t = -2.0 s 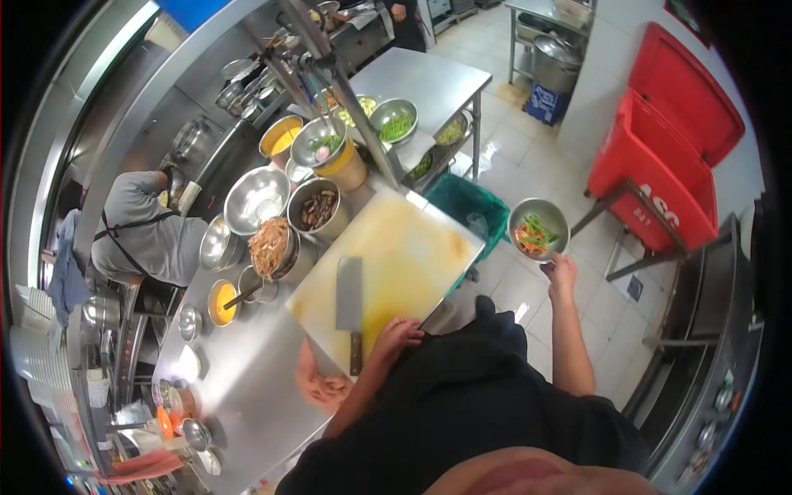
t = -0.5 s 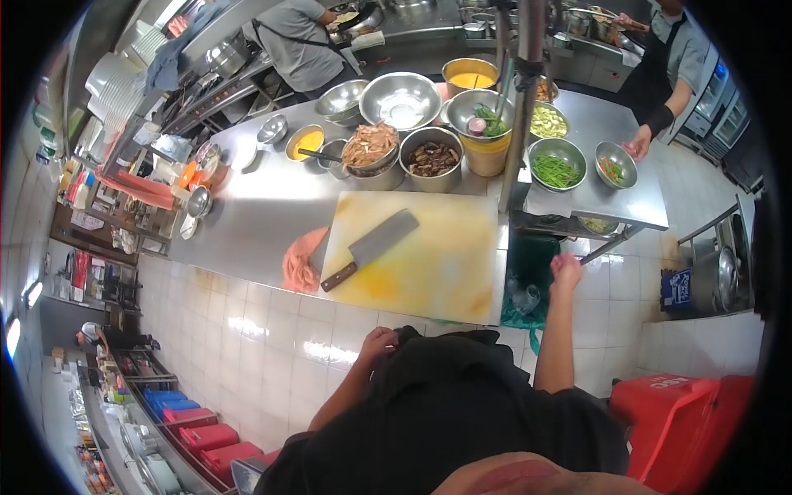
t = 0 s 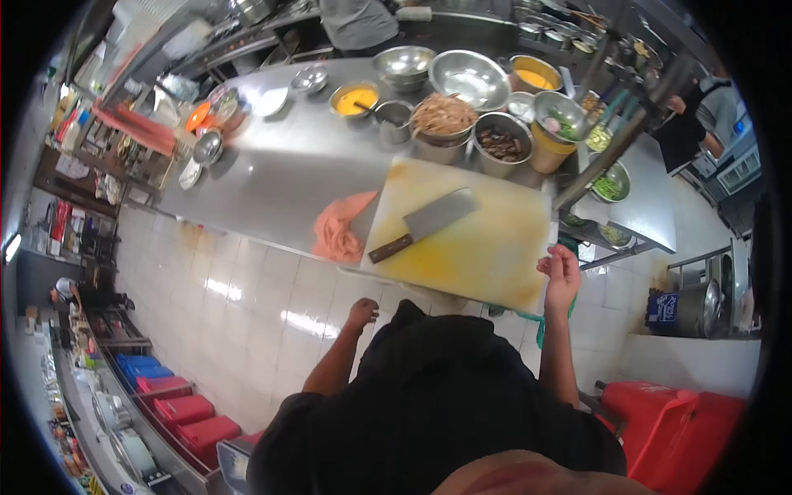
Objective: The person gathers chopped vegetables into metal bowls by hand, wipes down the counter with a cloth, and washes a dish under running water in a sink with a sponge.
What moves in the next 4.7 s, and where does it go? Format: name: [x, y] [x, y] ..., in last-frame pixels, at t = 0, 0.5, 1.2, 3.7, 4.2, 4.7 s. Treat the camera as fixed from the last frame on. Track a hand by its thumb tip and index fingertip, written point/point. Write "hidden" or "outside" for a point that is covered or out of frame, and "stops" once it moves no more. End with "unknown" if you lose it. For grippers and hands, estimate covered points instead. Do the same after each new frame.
orange cloth: [340, 228] [340, 228] [334, 227] [333, 204] stops
clean white square dish: hidden hidden hidden [187, 247] [227, 248] [277, 249]
blue-grey towel: outside outside outside hidden hidden [363, 5]
left hand: [376, 306]/[377, 305] [327, 338]/[329, 338] [303, 357]/[306, 358] [179, 256]/[194, 245] unknown
right hand: [557, 254]/[554, 249] [391, 237]/[387, 220] [310, 206]/[306, 201] [195, 255]/[195, 252] unknown

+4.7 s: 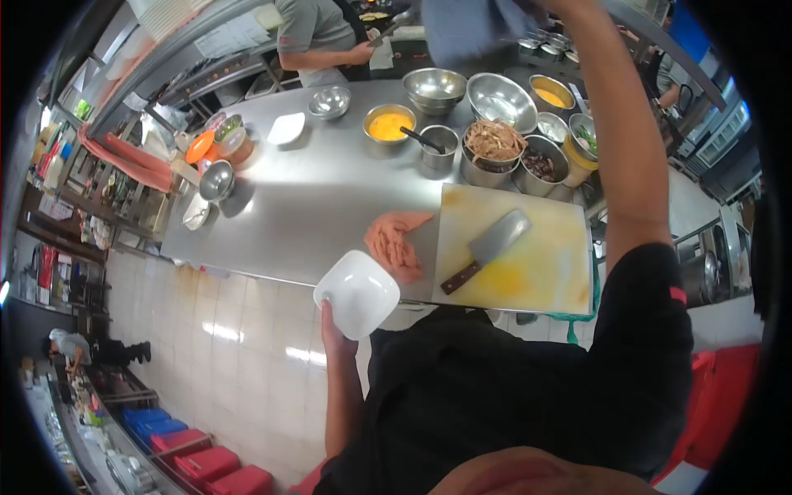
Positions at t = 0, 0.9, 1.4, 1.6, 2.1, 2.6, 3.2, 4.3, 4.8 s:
clean white square dish: [356, 295] [486, 259] [426, 246] [418, 226] [457, 200] [565, 221] [558, 257] [657, 249] [681, 254]
blue-grey towel: [476, 30] [416, 305] hidden hidden hidden hidden hidden hidden hidden
small steel bowl: [329, 103] [329, 103] [329, 103] [329, 103] [329, 103] [329, 103] [329, 103] [320, 203] [374, 301]
left hand: [328, 299]/[345, 284] [440, 284]/[433, 274] [385, 253]/[388, 246] [380, 233]/[386, 229] [417, 214]/[411, 205] [369, 175]/[369, 177] [329, 118]/[330, 125] [331, 229]/[316, 229] [381, 331]/[372, 332]
right hand: outside [464, 311]/[445, 303] [589, 52]/[588, 33] [565, 34]/[570, 9] [472, 232]/[469, 234] [562, 264]/[557, 264] [565, 306]/[559, 307] [644, 279]/[641, 278] [669, 274]/[666, 273]

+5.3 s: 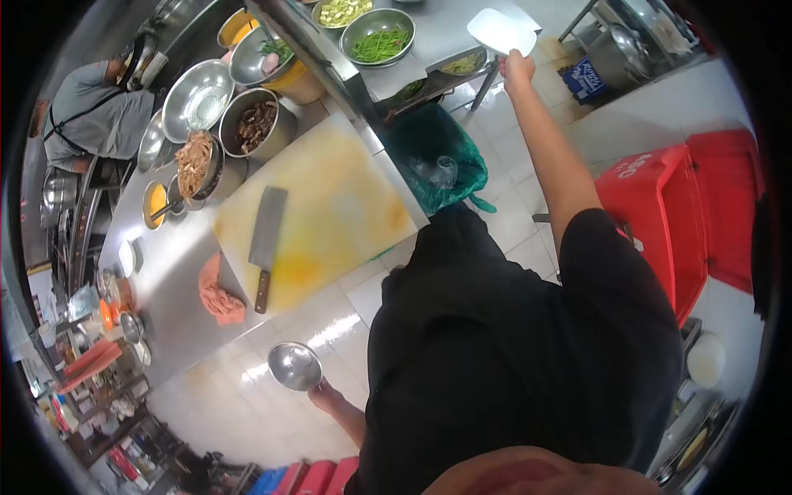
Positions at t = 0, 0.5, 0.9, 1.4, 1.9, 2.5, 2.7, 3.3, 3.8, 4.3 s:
clean white square dish: [501, 32] hidden hidden hidden hidden hidden hidden outside stops
small steel bowl: [295, 366] [386, 312] [415, 285] [440, 252] [446, 216] [458, 173] [481, 163] [513, 174] [535, 188] [533, 190]
handful of chopped green vegetables: hidden hidden hidden hidden hidden [491, 99] [540, 113] [511, 172] [534, 197] [531, 196]
left hand: [321, 377]/[316, 376] [405, 341]/[404, 339] [418, 318]/[416, 322] [434, 285]/[432, 289] [439, 247]/[436, 248] [444, 200]/[442, 204] [461, 188]/[458, 192] [488, 189]/[487, 189] [504, 199]/[502, 198] [504, 200]/[503, 199]
right hand: [510, 51]/[507, 52] [488, 12]/[480, 23] [493, 59]/[491, 57] [412, 91]/[411, 81] [399, 84]/[400, 77] [487, 92]/[484, 88] [534, 109]/[531, 102] [552, 169]/[550, 158] [546, 197]/[542, 179] [537, 196]/[539, 189]

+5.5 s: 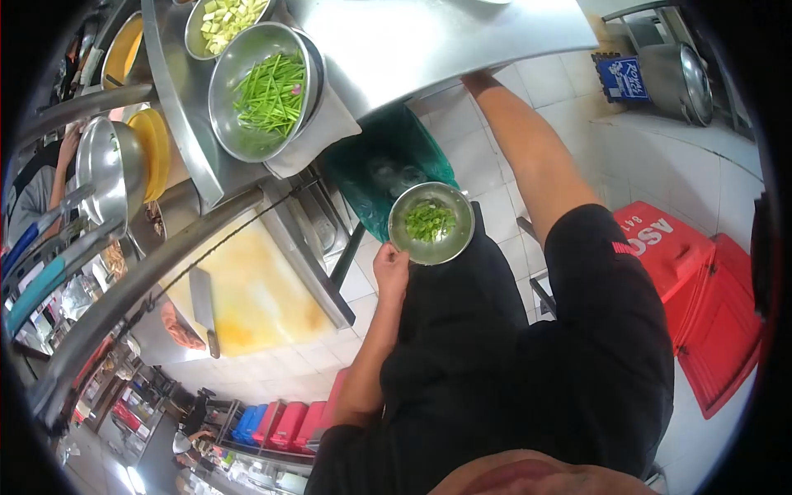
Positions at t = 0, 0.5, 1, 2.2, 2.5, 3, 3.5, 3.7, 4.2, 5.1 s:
small steel bowl: [431, 223] [420, 206] [423, 202] [368, 291] [329, 351] [282, 466] outside outside outside [82, 388]
handful of chopped green vegetables: [428, 222] [418, 204] [422, 200] [380, 249] [367, 272] [344, 319] [360, 394] [372, 382] [195, 343] [91, 254]
handful of shredded cabbage: hidden hidden hidden [387, 238] [353, 306] [355, 315] [365, 391] [373, 377] [195, 340] [91, 252]
left hand: [405, 251]/[400, 257] [400, 238]/[395, 245] [400, 235]/[395, 241] [390, 248]/[385, 257] [379, 261]/[376, 270] [368, 284]/[365, 293] [366, 325]/[367, 331] [368, 330]/[370, 335] [316, 373]/[321, 365] [334, 388]/[337, 386]
right hand: [442, 50]/[455, 34] [461, 46]/[470, 36] [454, 56]/[462, 47] [416, 229]/[403, 222] [406, 249]/[385, 235] [392, 238]/[384, 207] [398, 278]/[397, 265] [407, 255]/[420, 251] [197, 268]/[202, 266] [135, 265]/[135, 248]

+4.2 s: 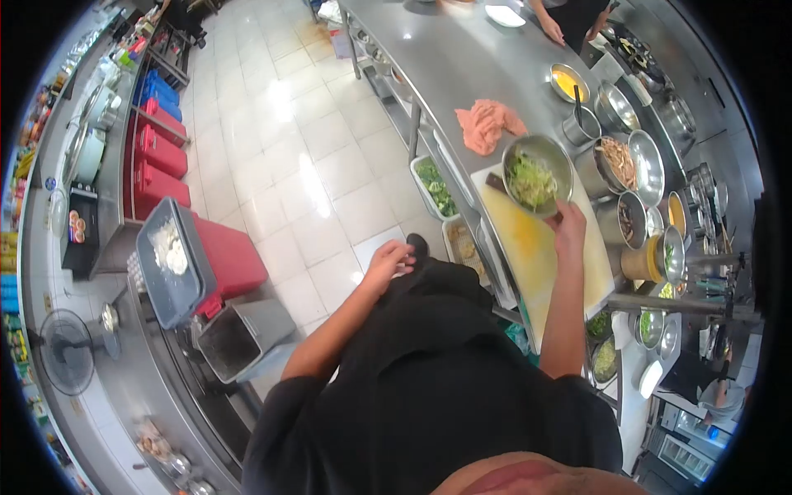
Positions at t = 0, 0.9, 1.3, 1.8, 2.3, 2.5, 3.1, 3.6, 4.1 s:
orange cloth: [488, 125] [488, 125] [491, 112] [459, 49] [462, 40] stops
small steel bowl: [537, 174] [505, 26] stops
handful of chopped green vegetables: [528, 179] [509, 34] hidden hidden hidden hidden hidden hidden hidden
handful of shredded cabbage: [536, 184] [512, 36] hidden hidden hidden hidden hidden hidden hidden
white square dish with food residue: hidden outside outside outside outside outside [363, 1] [357, 16] [394, 81]
metal spoon: hidden outside outside outside outside outside [359, 6] [357, 22] [377, 79]
left hand: [405, 247]/[409, 252] [296, 239]/[297, 242] [255, 146]/[257, 149] [285, 106]/[287, 109] [304, 55]/[305, 59] [313, 51]/[314, 54] outside/[336, 1] [356, 3]/[366, 14] [400, 50]/[408, 72]
right hand: [559, 200]/[556, 202] [488, 75]/[498, 79] [471, 90]/[492, 94] [438, 27]/[455, 24] outside outside [370, 2]/[373, 3] [357, 15]/[372, 27] [357, 72]/[364, 84]

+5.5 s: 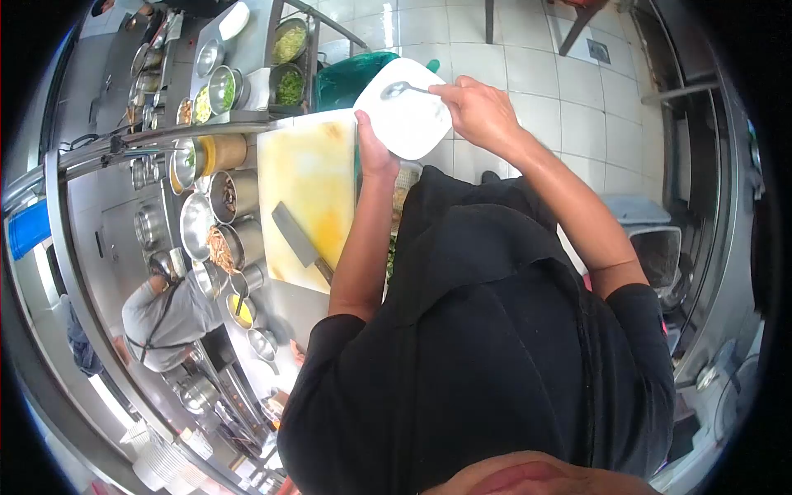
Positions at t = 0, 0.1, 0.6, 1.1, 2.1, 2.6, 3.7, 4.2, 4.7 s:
white square dish with food residue: [403, 109] [399, 88] [329, 34] [271, 50] [267, 74] [265, 85] [268, 91] [265, 95] [275, 69]
metal spoon: [411, 89] [409, 82] [334, 34] [285, 47] [274, 58] [270, 65] [271, 57] [274, 31] outside
left hand: [355, 112]/[382, 93] [350, 99]/[375, 82] [304, 59]/[325, 45] [263, 76]/[276, 69] unknown
right hand: [453, 105]/[438, 97] [449, 94]/[435, 90] [390, 50]/[380, 50] [338, 56]/[333, 54] [320, 59]/[317, 61] [314, 70]/[310, 71] [318, 61]/[315, 62] [321, 38]/[320, 38] [334, 13]/[333, 23]

